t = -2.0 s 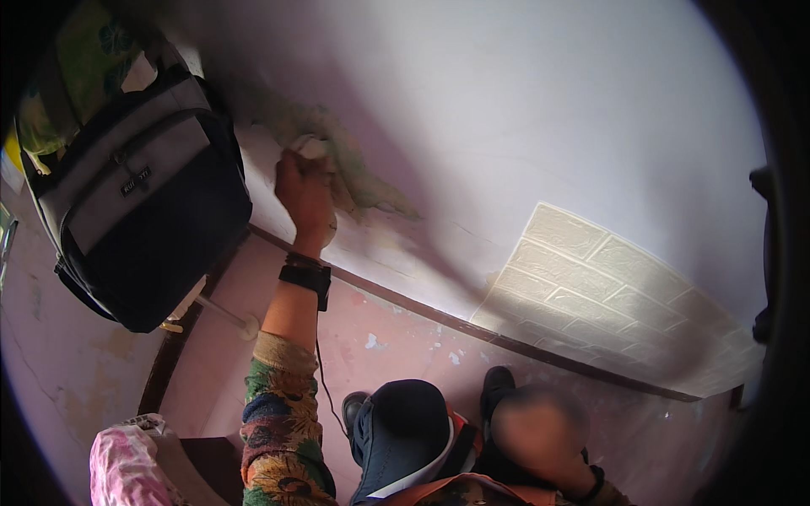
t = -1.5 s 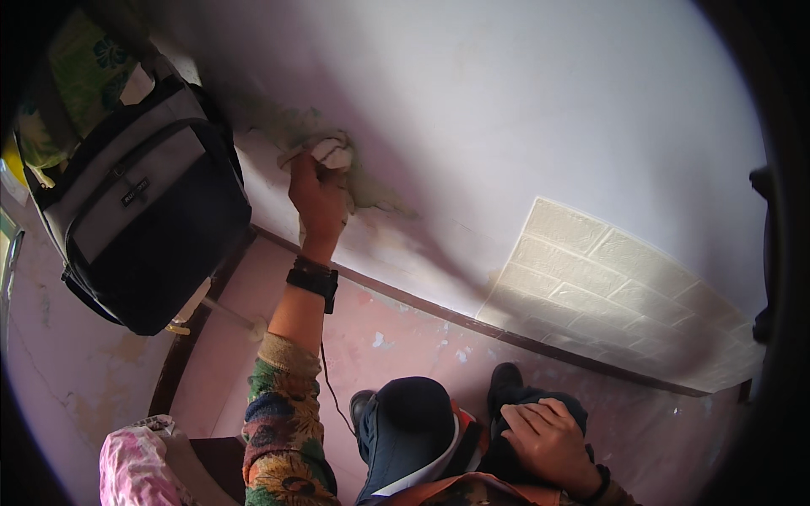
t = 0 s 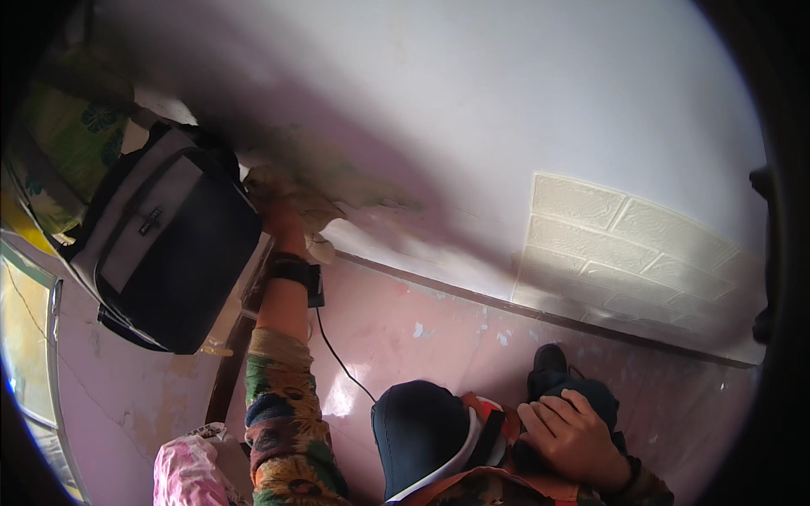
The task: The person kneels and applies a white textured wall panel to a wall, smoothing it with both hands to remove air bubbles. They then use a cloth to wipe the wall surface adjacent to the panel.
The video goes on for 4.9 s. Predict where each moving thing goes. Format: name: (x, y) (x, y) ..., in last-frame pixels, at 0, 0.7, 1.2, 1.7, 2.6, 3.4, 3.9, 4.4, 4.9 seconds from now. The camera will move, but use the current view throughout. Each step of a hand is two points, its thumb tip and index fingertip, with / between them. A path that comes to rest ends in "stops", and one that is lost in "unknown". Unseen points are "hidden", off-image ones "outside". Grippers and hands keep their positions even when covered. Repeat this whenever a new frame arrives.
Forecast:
beige cloth: (308, 209) (308, 173) (310, 182) (293, 173) (388, 204) (413, 235) (361, 246) (408, 264) (334, 221)
left hand: (278, 184)/(261, 184) (301, 175)/(293, 170) (293, 163)/(299, 161) (279, 160)/(271, 158) (417, 213)/(402, 191) (423, 232)/(410, 216) (371, 243)/(361, 238) (392, 233)/(383, 230) (339, 213)/(336, 215)
right hand: (527, 435)/(528, 409) (536, 421)/(541, 392) (536, 419)/(541, 390) (532, 420)/(537, 391) (541, 423)/(545, 395) (535, 420)/(538, 391) stops

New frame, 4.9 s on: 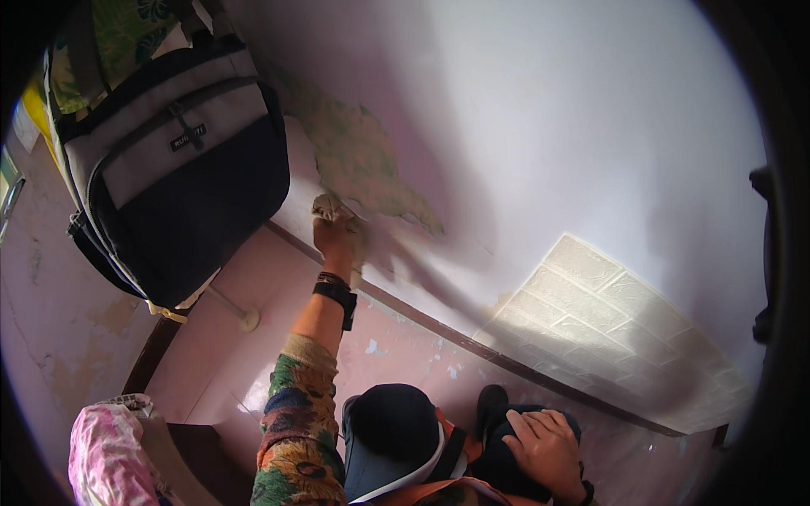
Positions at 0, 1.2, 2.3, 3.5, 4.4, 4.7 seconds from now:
beige cloth: (339, 218) (308, 193) (354, 334) (388, 362) stops
left hand: (337, 211)/(331, 213) (292, 169)/(280, 156) (349, 317)/(344, 302) (407, 233)/(403, 214) (408, 230)/(403, 219) (413, 236)/(408, 221)

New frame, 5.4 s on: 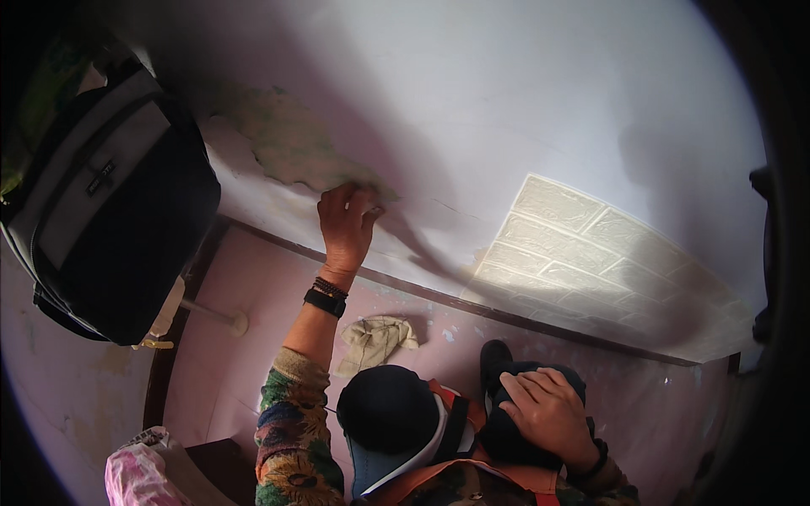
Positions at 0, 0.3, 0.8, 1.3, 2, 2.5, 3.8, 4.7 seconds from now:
left hand: (372, 211)/(370, 195) (379, 210)/(372, 202) (359, 212)/(348, 198) (357, 204)/(347, 194) (348, 189)/(345, 185) (356, 196)/(353, 193) (362, 251)/(360, 235) (304, 193)/(297, 179)
right hand: (505, 406)/(509, 379) (504, 407)/(510, 378) (506, 408)/(509, 379) (506, 407)/(509, 378) (483, 395)/(488, 373) (453, 395)/(461, 383) (409, 294)/(403, 273) (367, 270)/(365, 265)

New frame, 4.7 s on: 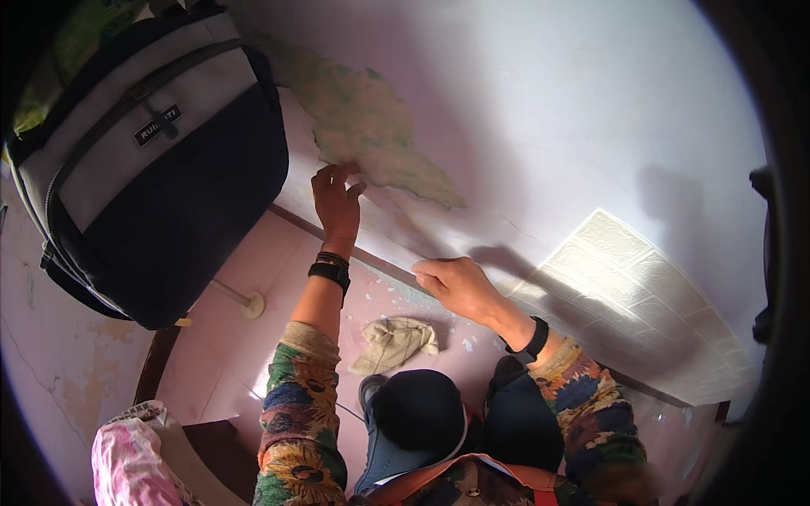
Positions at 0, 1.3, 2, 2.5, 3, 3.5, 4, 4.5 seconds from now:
left hand: (360, 186)/(356, 171) (370, 202)/(349, 172) (349, 197)/(319, 166) (321, 178)/(306, 137) (294, 122)/(275, 103) (294, 111)/(274, 92) (312, 130)/(291, 108) (391, 215)/(370, 181)
right hand: (421, 278)/(418, 272) (423, 276)/(422, 272) (423, 280)/(425, 280) (421, 283)/(428, 285) (419, 288)/(424, 288) (419, 294)/(419, 288) (422, 294)/(427, 294) (429, 292)/(434, 294)

